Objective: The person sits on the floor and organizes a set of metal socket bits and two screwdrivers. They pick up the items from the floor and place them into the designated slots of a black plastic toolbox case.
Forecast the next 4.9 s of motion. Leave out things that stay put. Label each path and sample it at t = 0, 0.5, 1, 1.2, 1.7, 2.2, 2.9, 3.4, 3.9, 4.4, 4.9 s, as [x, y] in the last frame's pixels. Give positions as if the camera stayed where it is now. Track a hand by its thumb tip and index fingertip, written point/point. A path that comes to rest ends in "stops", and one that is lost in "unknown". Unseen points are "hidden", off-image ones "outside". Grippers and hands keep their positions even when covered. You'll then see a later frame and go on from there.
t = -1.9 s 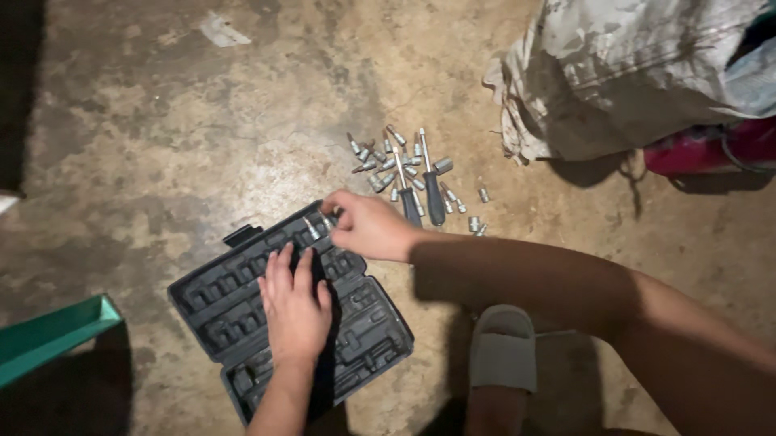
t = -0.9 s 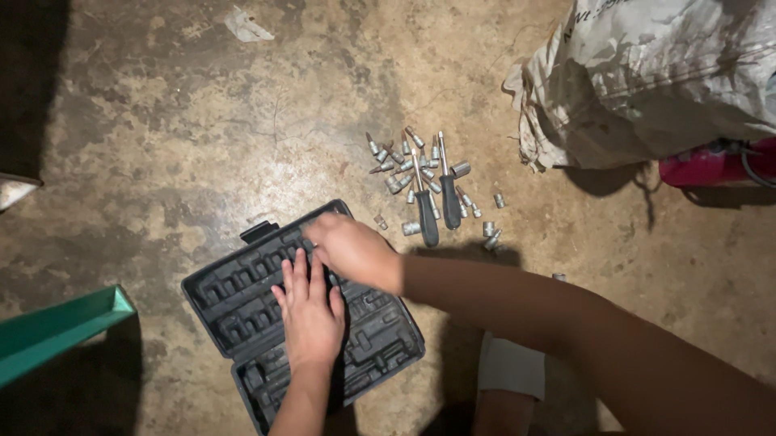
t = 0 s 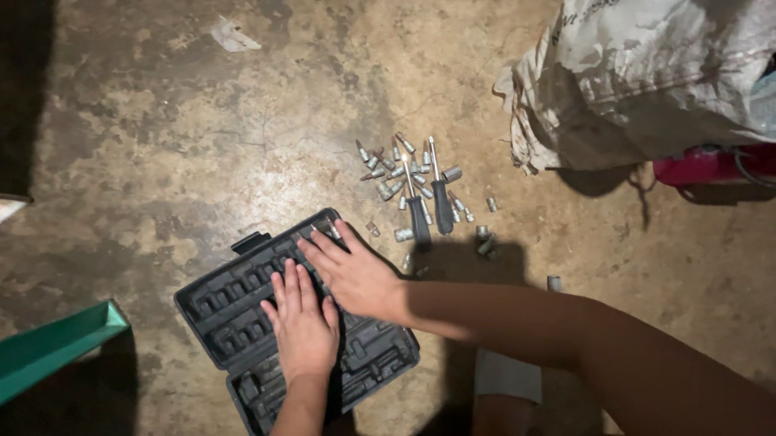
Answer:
wide silver socket: [384, 190] [384, 190] [384, 190] [384, 190] [379, 184] [347, 212] stops
left hand: [328, 299]/[299, 267] [363, 291]/[344, 259] [392, 251]/[384, 224] [383, 252]/[376, 222] [381, 255]/[373, 220] [382, 262]/[373, 225] [306, 304]/[277, 274] [305, 304]/[276, 275] [307, 298]/[283, 270] [309, 304]/[283, 269] [318, 299]/[282, 268]
right hand: [334, 290]/[317, 256] [377, 290]/[356, 250] [414, 238]/[401, 216] [400, 210]/[396, 202] [398, 200]/[396, 193] [404, 195]/[403, 193] [303, 269]/[297, 257] [306, 271]/[297, 260] [307, 285]/[292, 264] [309, 295]/[291, 267] [318, 296]/[292, 262]

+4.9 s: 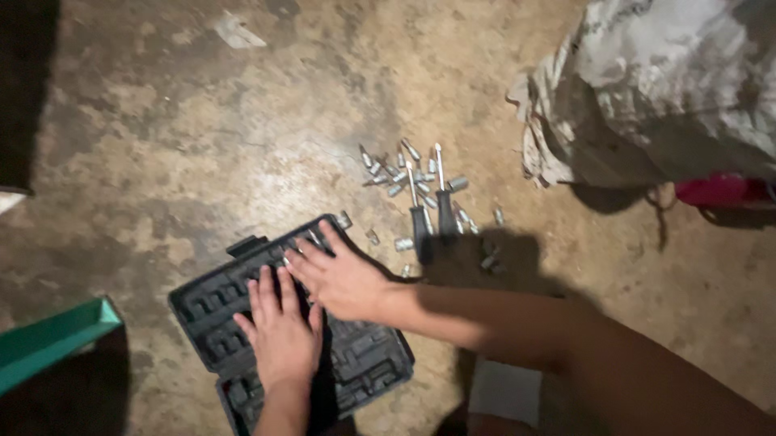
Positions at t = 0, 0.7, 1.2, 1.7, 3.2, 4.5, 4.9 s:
silver socket bit: hidden hidden hidden [372, 166] [287, 294] hidden [278, 253]
left hand: [316, 304]/[280, 270] [382, 255]/[364, 213] [388, 254]/[370, 212] [378, 264]/[366, 223] [293, 321]/[261, 286] stops
right hand: [316, 301]/[290, 266] [395, 204]/[381, 179] [391, 191]/[386, 181] [381, 184]/[380, 181] [289, 306]/[288, 296] [282, 301]/[279, 273] [332, 283]/[348, 237]

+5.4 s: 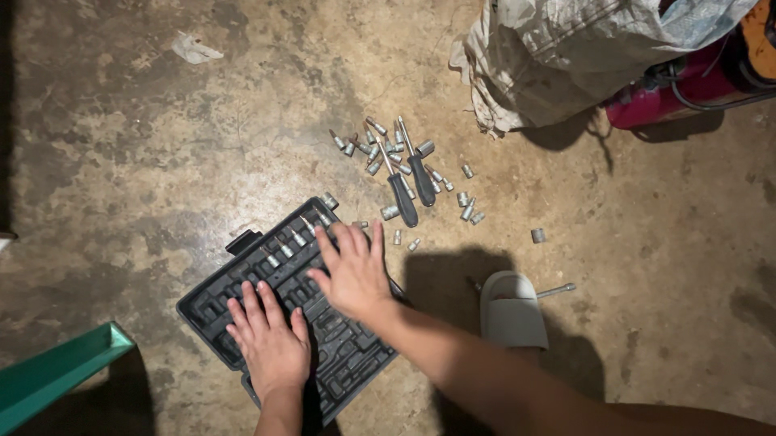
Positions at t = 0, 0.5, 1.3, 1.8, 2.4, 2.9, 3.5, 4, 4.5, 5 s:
silver socket bit: hidden hidden hidden hidden [352, 156] [315, 205] [282, 252] [258, 259] hidden hidden
left hand: [297, 310]/[260, 284] [292, 310]/[262, 284] [311, 293]/[256, 272] [337, 267]/[298, 234] [384, 249]/[370, 220] [320, 291]/[310, 267] [293, 300]/[262, 272] stops
right hand: [309, 271]/[320, 226] [285, 303]/[283, 261] [395, 220]/[382, 209] [361, 161]/[364, 147] [352, 160]/[357, 152] [315, 213]/[314, 202] [281, 259]/[288, 247] [256, 264]/[263, 258] [264, 272]/[253, 255] [272, 276]/[262, 254]

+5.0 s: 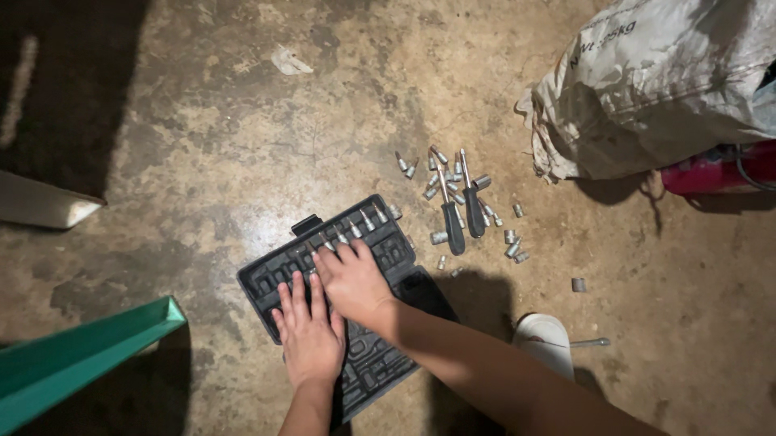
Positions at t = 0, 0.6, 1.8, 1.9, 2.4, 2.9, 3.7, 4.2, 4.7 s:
silver socket bit: [411, 171] [411, 171] [411, 171] [411, 171] hidden hidden hidden hidden [306, 261]
left hand: [336, 311]/[312, 276] [344, 307]/[316, 273] [440, 272]/[426, 234] [440, 272]/[424, 236] [441, 271]/[426, 237] [400, 282]/[382, 251] [344, 305]/[309, 275] [338, 310]/[306, 276] [328, 313]/[306, 273]
right hand: [326, 282]/[320, 258] [339, 301]/[314, 260] [426, 193]/[428, 159] [424, 193]/[430, 161] [418, 181]/[416, 165] [421, 176]/[420, 172] [307, 259]/[310, 253] [321, 288]/[309, 263] [320, 296]/[311, 267]

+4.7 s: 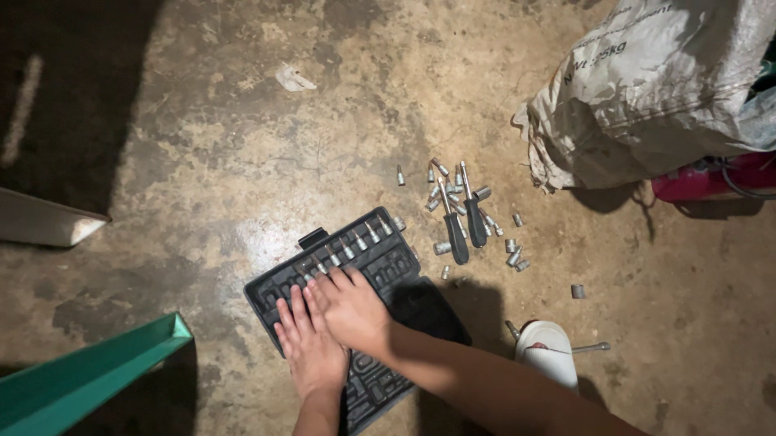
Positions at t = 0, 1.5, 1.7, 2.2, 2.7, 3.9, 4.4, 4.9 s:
black plastic tool case: [355, 322] [355, 322] [355, 322] [355, 322] [355, 322] [343, 313] [341, 291] [334, 290]
silver socket bit: [307, 276] hidden hidden [298, 258] stops
left hand: [328, 326]/[306, 287] [338, 326]/[303, 291] [336, 326]/[302, 292] [336, 321]/[304, 289] [407, 310]/[389, 277] [442, 348]/[452, 312] [461, 325]/[459, 293] [488, 332]/[496, 316]
right hand: [321, 310]/[311, 281] [313, 296]/[310, 281] [310, 309]/[305, 289] [321, 315]/[308, 281] [448, 298]/[412, 267] [477, 269]/[460, 253] [483, 242]/[475, 205] [482, 244]/[473, 226]

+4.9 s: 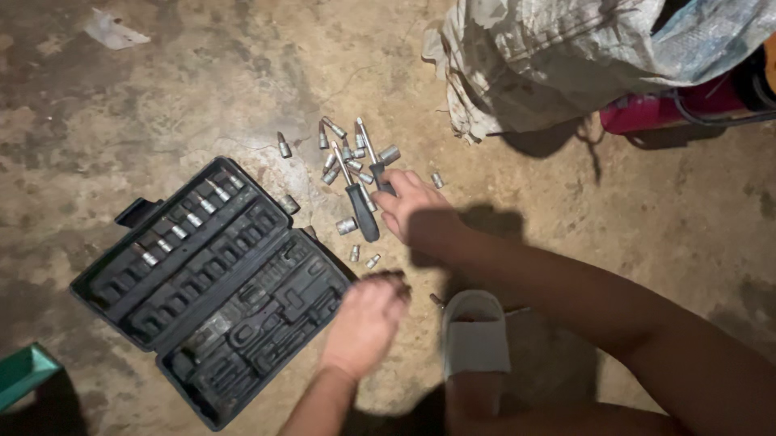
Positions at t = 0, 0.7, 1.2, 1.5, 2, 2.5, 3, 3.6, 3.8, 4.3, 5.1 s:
silver socket bit: [284, 147] [284, 147] [284, 147] [282, 140] [225, 226] [132, 277] [135, 274] [138, 271] [137, 270] [143, 267] [143, 267]
left hand: [395, 319]/[406, 299] [351, 231]/[328, 193] [292, 182]/[275, 161] [292, 202]/[273, 175] [218, 295]/[177, 277] [206, 307]/[155, 289] [205, 307]/[153, 291] [225, 319]/[157, 296] [223, 319]/[151, 294] [229, 309]/[158, 291] [234, 305]/[159, 296]
right hand: [387, 216]/[375, 196] [378, 190]/[355, 154] [296, 145]/[279, 126] [284, 164]/[275, 152] [227, 236]/[211, 220] [130, 289]/[120, 275] [141, 290]/[132, 278] [157, 312]/[136, 277] [158, 312]/[139, 273] [182, 299]/[160, 255] [266, 230]/[252, 185]

